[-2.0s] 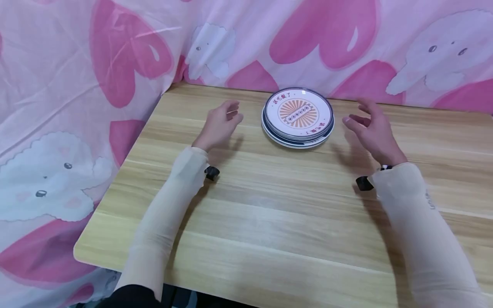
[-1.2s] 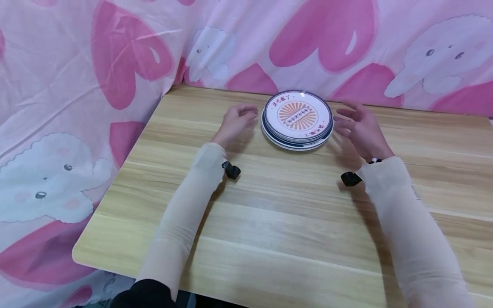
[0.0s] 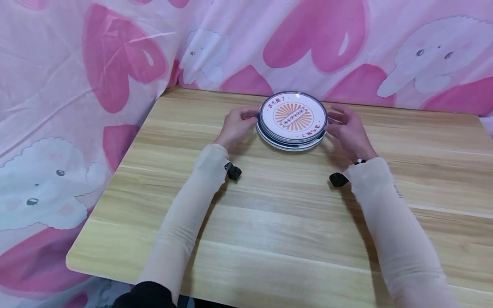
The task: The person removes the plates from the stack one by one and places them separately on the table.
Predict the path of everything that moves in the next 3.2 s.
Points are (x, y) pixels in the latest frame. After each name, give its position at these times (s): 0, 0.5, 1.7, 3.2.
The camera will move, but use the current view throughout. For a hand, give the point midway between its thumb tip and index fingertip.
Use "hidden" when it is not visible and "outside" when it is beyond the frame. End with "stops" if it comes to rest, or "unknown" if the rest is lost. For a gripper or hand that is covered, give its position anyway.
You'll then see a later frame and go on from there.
orange sunburst plate: (293, 116) (293, 117) (297, 116) (323, 114)
right hand: (331, 113) (327, 114) (329, 115) (357, 109)

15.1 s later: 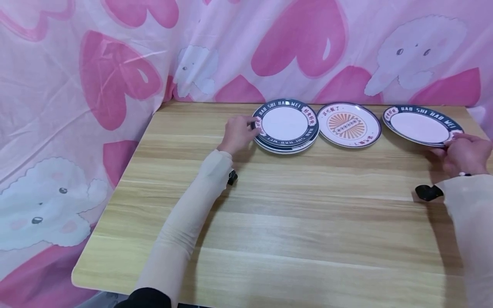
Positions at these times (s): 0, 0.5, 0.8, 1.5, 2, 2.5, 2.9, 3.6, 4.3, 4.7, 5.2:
small dark-rimmed lettered plate: (287, 122) (287, 122) (287, 122) (287, 122) (287, 122) (287, 122) (287, 122) (287, 122) (283, 122) (279, 123) (272, 124)
left hand: (261, 123) (261, 123) (261, 123) (261, 123) (260, 123) (260, 125) (260, 124) (260, 124) (257, 122) (253, 124) (246, 124)

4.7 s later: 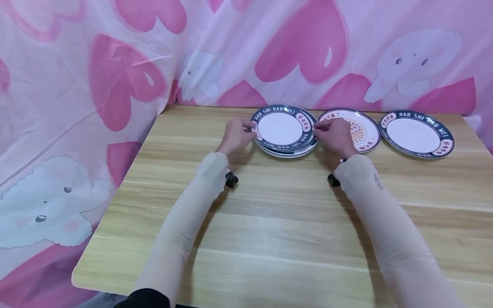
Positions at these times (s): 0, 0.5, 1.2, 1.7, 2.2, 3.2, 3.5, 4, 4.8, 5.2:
small dark-rimmed lettered plate: (281, 127) (275, 128) (253, 125) (224, 123) (222, 130) (226, 130) stops
left hand: (256, 128) (249, 127) (226, 126) (200, 127) (197, 133) (207, 129) (207, 128) (207, 125) (216, 118) (238, 119)

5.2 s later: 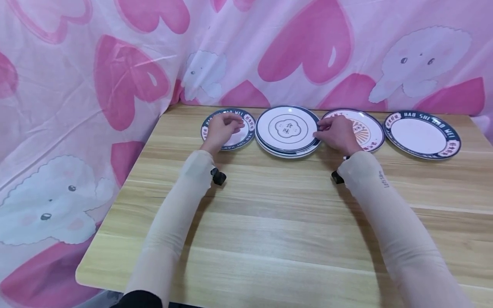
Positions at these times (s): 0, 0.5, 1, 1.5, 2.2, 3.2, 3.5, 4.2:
white plate with flower outline: (287, 128) (287, 128) (287, 130) (283, 130) (277, 131) (258, 136) (251, 137) (234, 147)
left hand: (241, 119) (254, 125) (257, 126) (258, 128) (251, 128) (230, 131) (223, 133) (207, 141)

